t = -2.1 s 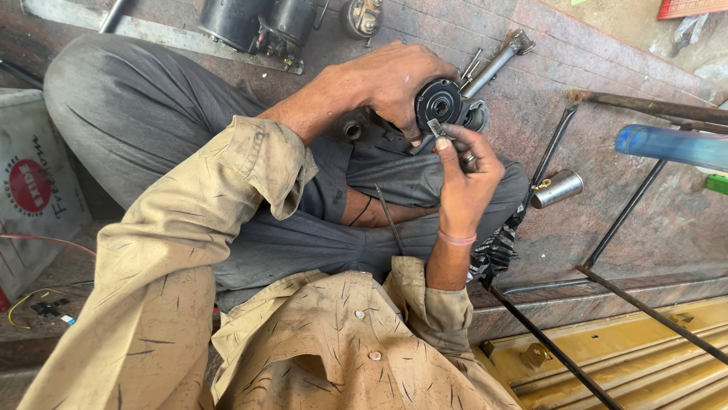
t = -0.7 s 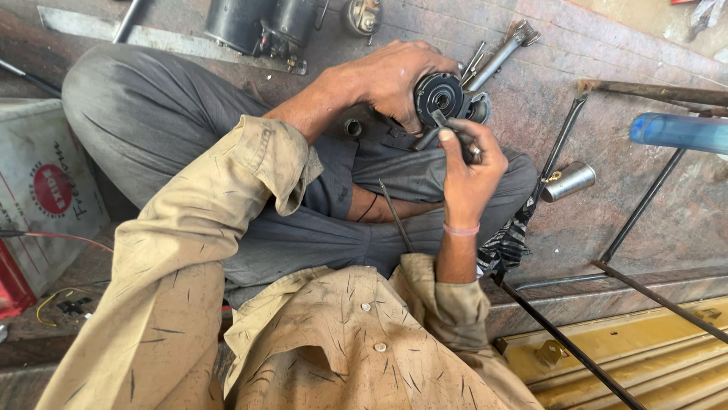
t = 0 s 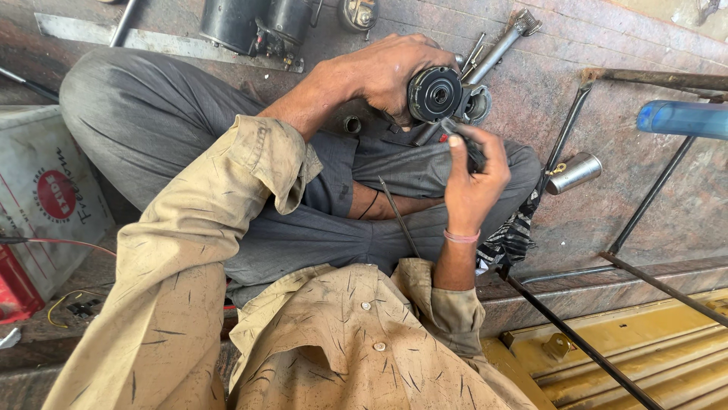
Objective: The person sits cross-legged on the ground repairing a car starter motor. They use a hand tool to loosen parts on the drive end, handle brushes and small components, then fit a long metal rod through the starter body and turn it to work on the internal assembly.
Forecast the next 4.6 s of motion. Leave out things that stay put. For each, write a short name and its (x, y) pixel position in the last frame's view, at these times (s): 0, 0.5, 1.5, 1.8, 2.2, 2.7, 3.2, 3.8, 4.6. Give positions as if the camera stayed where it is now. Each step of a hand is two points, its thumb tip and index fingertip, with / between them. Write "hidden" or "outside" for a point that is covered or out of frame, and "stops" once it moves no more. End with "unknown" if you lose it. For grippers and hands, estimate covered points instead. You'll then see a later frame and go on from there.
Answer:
starter motor drive-end housing: (440, 96) (445, 111) (475, 133) (482, 135) (486, 135) (493, 140) (506, 140) (485, 102) (462, 81)
small flat metal hand tool: (453, 131) (458, 149) (475, 172) (482, 174) (487, 173) (484, 177) (503, 168) (498, 136) (479, 112)
left hand: (404, 128)/(447, 82) (409, 137)/(452, 96) (446, 157)/(484, 120) (453, 158)/(488, 124) (458, 157)/(493, 123) (464, 158)/(502, 129) (485, 158)/(515, 125) (484, 125)/(494, 96) (463, 102)/(467, 72)
right hand: (453, 135)/(462, 129) (448, 148)/(462, 144) (469, 169)/(477, 166) (476, 170)/(483, 166) (481, 170)/(489, 165) (477, 176)/(485, 167) (509, 168)/(505, 166) (496, 132)/(504, 128) (477, 109)/(484, 105)

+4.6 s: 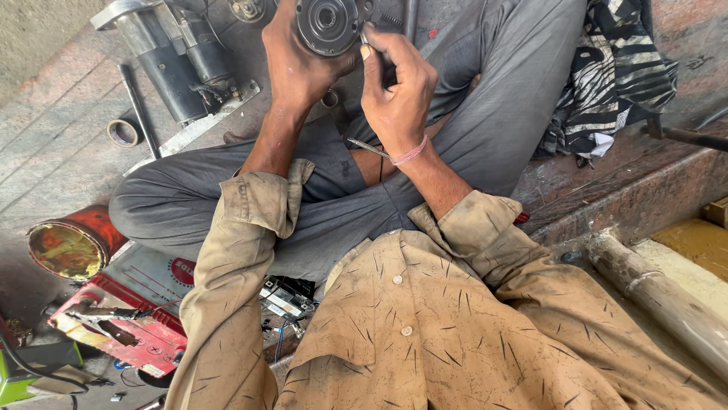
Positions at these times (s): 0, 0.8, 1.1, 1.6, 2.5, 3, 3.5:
starter motor drive-end housing: (329, 20) (304, 35) (295, 40) (285, 58) (278, 46) (299, 22) (323, 29)
small flat metal hand tool: (373, 50) (345, 63) (334, 72) (318, 90) (311, 78) (319, 60) (341, 59)
left hand: (360, 44)/(322, 4) (338, 50)/(296, 20) (326, 51)/(285, 22) (311, 65)/(268, 40) (300, 71)/(255, 31) (317, 60)/(278, 12) (335, 64)/(305, 33)
right hand: (368, 49)/(369, 34) (339, 60)/(341, 50) (329, 74)/(331, 62) (310, 89)/(312, 75) (312, 84)/(311, 58) (312, 66)/(315, 53) (331, 67)/(340, 51)

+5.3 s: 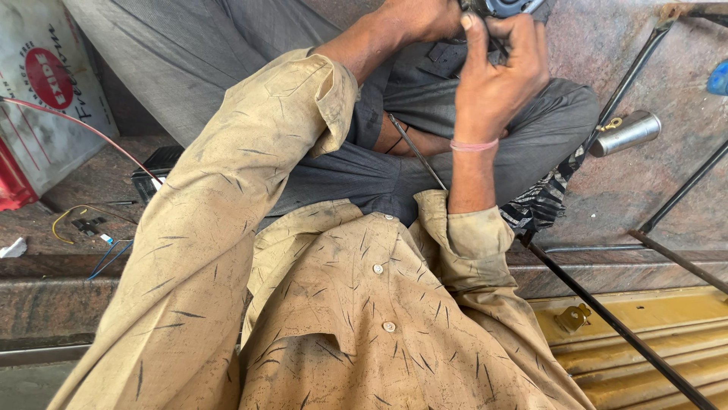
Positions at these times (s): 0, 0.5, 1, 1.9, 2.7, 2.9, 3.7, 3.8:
starter motor drive-end housing: hidden (498, 4) (486, 10) outside (485, 1) stops
small flat metal hand tool: (482, 23) (472, 23) (459, 31) (493, 47) (477, 47) (476, 46) (483, 41) (486, 43)
right hand: (468, 17)/(491, 35) outside/(473, 26) (444, 7)/(460, 40) (479, 27)/(493, 23) (465, 30)/(480, 45) (463, 31)/(478, 46) (467, 30)/(484, 37) (467, 32)/(483, 33)

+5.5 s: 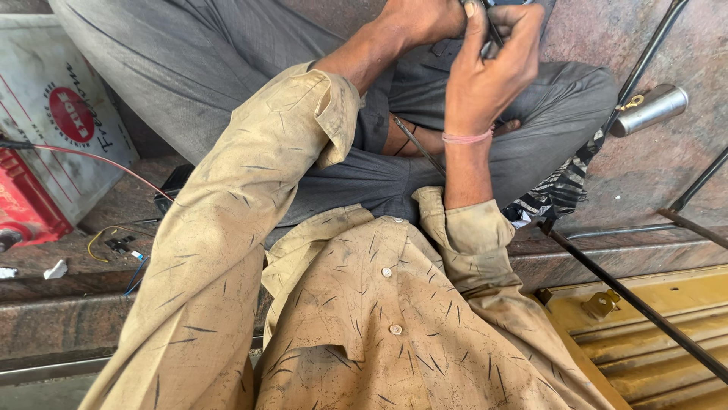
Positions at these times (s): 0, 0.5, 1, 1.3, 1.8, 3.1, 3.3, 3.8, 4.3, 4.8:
starter motor drive-end housing: (505, 2) outside outside outside outside outside (506, 6) (505, 12) (506, 16) (492, 21)
small flat metal hand tool: (489, 23) (484, 44) (471, 30) (469, 14) (473, 0) (472, 34) (479, 62) (503, 52) (575, 68) (522, 61)
right hand: (475, 4)/(494, 25) (479, 29)/(486, 16) (473, 15)/(478, 1) (468, 2)/outside outside (470, 20)/(482, 11) (475, 50)/(483, 42) (506, 71)/(507, 68) (570, 77)/(575, 65) (520, 74)/(532, 55)

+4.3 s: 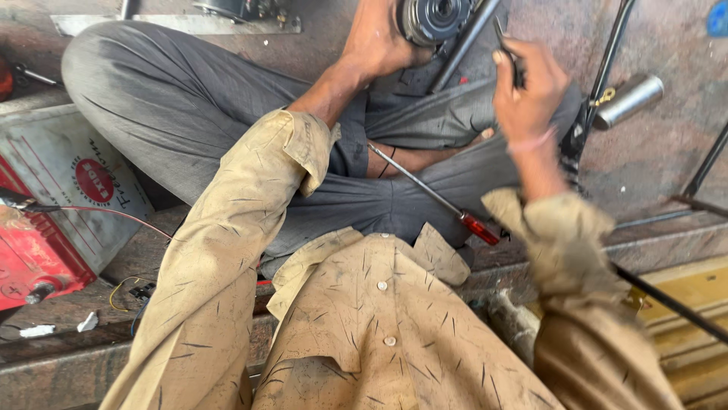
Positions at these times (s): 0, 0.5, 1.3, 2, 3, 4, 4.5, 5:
starter motor drive-end housing: (436, 17) (422, 24) (410, 22) (396, 17) (389, 18) (406, 22) (416, 28) (421, 30)
small flat metal hand tool: (507, 51) (453, 53) (436, 57) (432, 30) (424, 45) (454, 56) (464, 67) (464, 71)
left hand: (429, 50)/(417, 1) (425, 50)/(412, 4) (417, 48)/(405, 9) (402, 44)/outside (404, 46)/(394, 8) (416, 60)/outside (427, 63)/(425, 0) (426, 66)/outside
right hand: (505, 61)/(506, 49) (454, 66)/(460, 46) (433, 68)/(439, 55) (425, 40)/(434, 25) (418, 52)/(430, 35) (450, 47)/(463, 34) (461, 57)/(476, 39) (458, 65)/(471, 48)

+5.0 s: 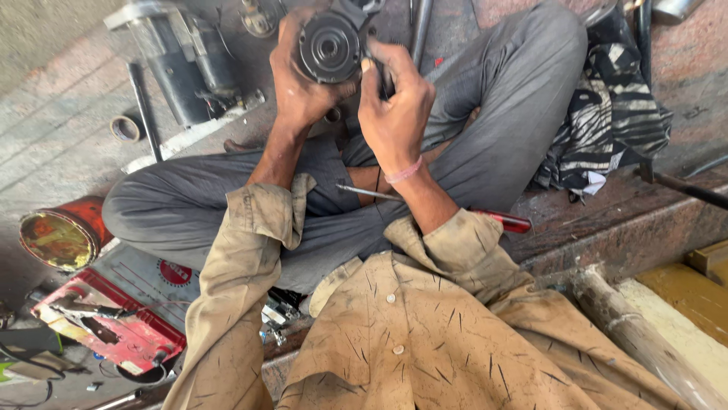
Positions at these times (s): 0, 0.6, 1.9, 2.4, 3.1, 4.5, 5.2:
starter motor drive-end housing: (331, 47) (331, 43) (349, 48) (351, 47) (345, 40) stops
small flat metal hand tool: (378, 68) (379, 59) outside hidden hidden hidden hidden
black and white patterned rag: (607, 123) (607, 123) (607, 123) (607, 123) (607, 123) (627, 132) (643, 77)
small metal solenoid plunger: hidden hidden outside outside (661, 79) hidden hidden
left hand: (357, 72)/(324, 15) (360, 77)/(327, 9) (344, 92)/(351, 20) (350, 92)/(346, 5) (537, 160)/(573, 103) (638, 116)/(637, 104) (665, 55)/(646, 58)
right hand: (369, 65)/(372, 45) (368, 53)/(370, 37) outside outside (678, 79)/(668, 82) (651, 123)/(637, 112) (651, 94)/(649, 89)

